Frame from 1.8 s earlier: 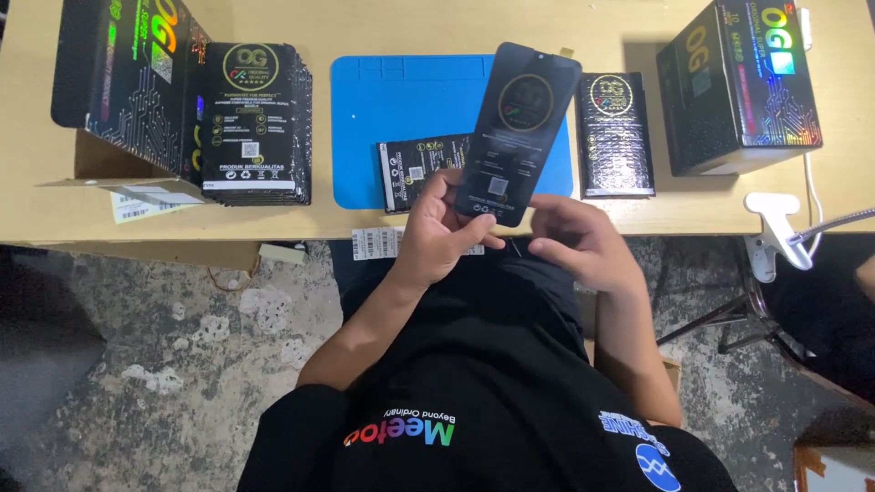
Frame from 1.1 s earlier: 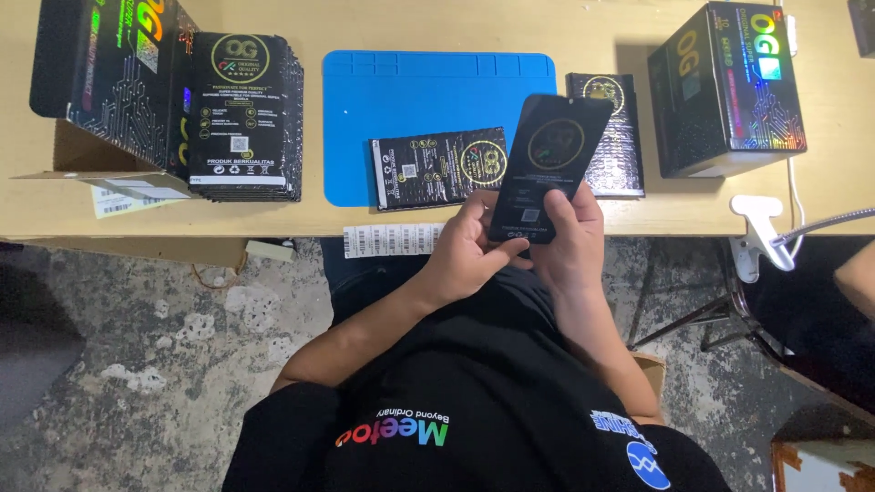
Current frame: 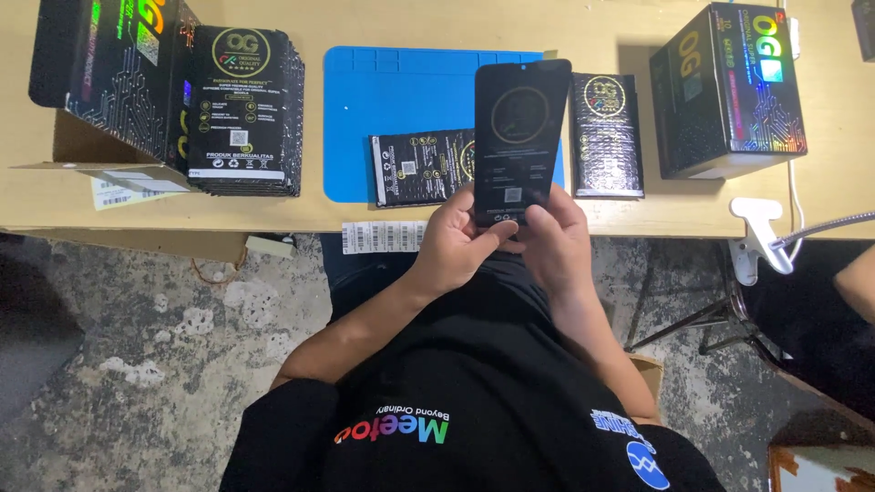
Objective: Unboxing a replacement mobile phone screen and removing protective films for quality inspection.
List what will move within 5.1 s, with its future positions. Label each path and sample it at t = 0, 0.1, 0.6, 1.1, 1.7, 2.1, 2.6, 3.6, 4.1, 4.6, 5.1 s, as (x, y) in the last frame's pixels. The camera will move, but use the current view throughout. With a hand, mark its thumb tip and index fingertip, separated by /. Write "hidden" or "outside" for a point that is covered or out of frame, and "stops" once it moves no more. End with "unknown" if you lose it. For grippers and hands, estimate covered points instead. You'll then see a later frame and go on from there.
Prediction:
phone screen with orange flex cable: (520, 144) (524, 145) (543, 156) (567, 187) (575, 196) (569, 186) (526, 225) (579, 180) (572, 186) (576, 183) (579, 190)
left hand: (514, 224)/(511, 191) (514, 222)/(511, 191) (526, 226)/(524, 198) (534, 247)/(540, 216) (543, 256)/(544, 229) (541, 250)/(544, 227) (504, 190)/(515, 148) (532, 217)/(535, 195) (513, 207)/(513, 190) (515, 211)/(523, 188) (517, 204)/(524, 185)
right hand: (532, 210)/(523, 185) (530, 204)/(526, 182) (561, 184)/(529, 170) (591, 193)/(583, 163) (612, 169)/(597, 160) (591, 189)/(589, 151) (530, 226)/(530, 202) (590, 177)/(600, 162) (573, 189)/(592, 171) (580, 191)/(594, 172) (583, 193)/(602, 171)

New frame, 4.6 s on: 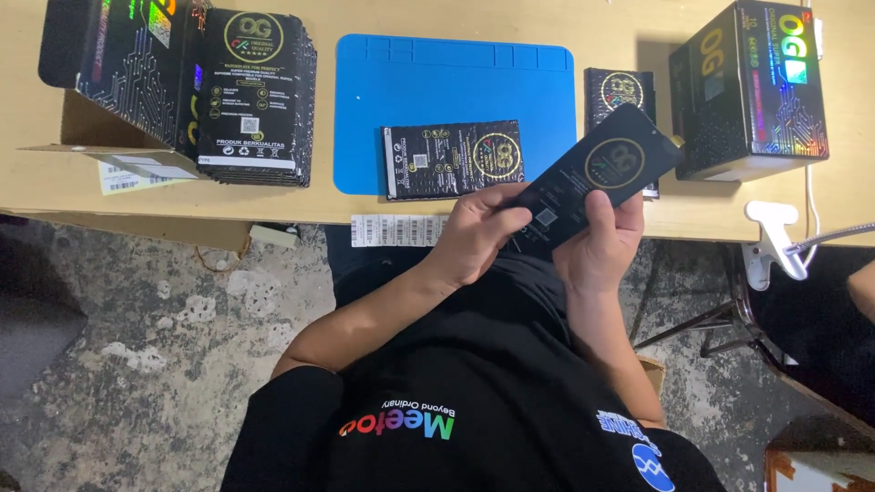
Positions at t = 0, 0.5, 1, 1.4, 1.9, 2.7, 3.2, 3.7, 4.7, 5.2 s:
phone screen with orange flex cable: (591, 182) (593, 189) (599, 182) (571, 176) (513, 149) (403, 107) (436, 121) (486, 149) (509, 176) (509, 172)
small white barcode sticker: hidden hidden hidden hidden hidden (475, 232) (477, 227) (539, 231) (487, 199) (492, 197)
left hand: (526, 208)/(535, 185) (528, 202)/(536, 182) (537, 212)/(546, 184) (559, 246)/(558, 174) (500, 200)/(515, 154) (422, 208)/(409, 109) (435, 225)/(446, 129) (467, 232)/(490, 171) (483, 249)/(500, 234) (488, 248)/(507, 228)
right hand: (595, 190)/(610, 171) (597, 192)/(618, 170) (603, 184)/(618, 169) (575, 195)/(594, 155) (510, 252)/(541, 207) (535, 278)/(494, 244) (542, 272)/(488, 237) (554, 255)/(553, 235) (481, 193)/(516, 229) (479, 196)/(521, 221)

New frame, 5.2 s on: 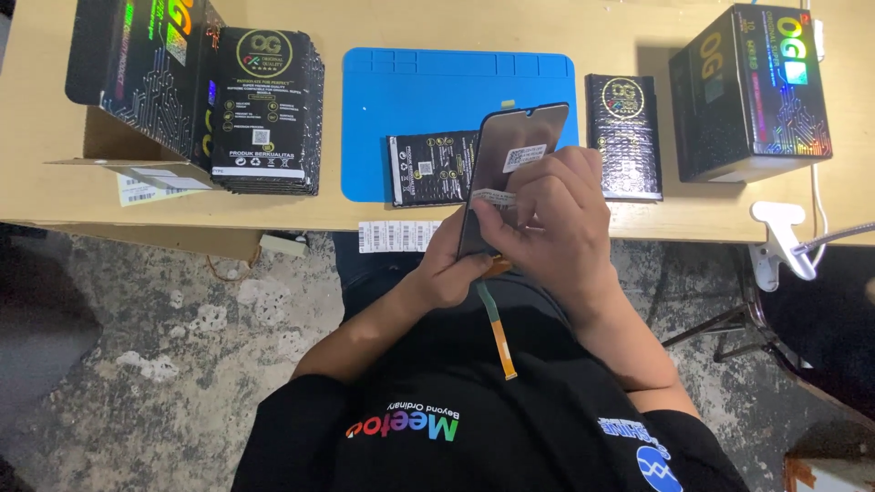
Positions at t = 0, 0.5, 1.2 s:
phone screen with orange flex cable: (511, 175) (522, 188) (445, 126)
small white barcode sticker: (495, 198) (499, 199) (433, 134)
left hand: (492, 249)/(510, 229) (494, 262)/(516, 221) (443, 189)/(464, 132)
right hand: (482, 198)/(523, 221) (510, 167)/(645, 95) (508, 299)/(512, 264)

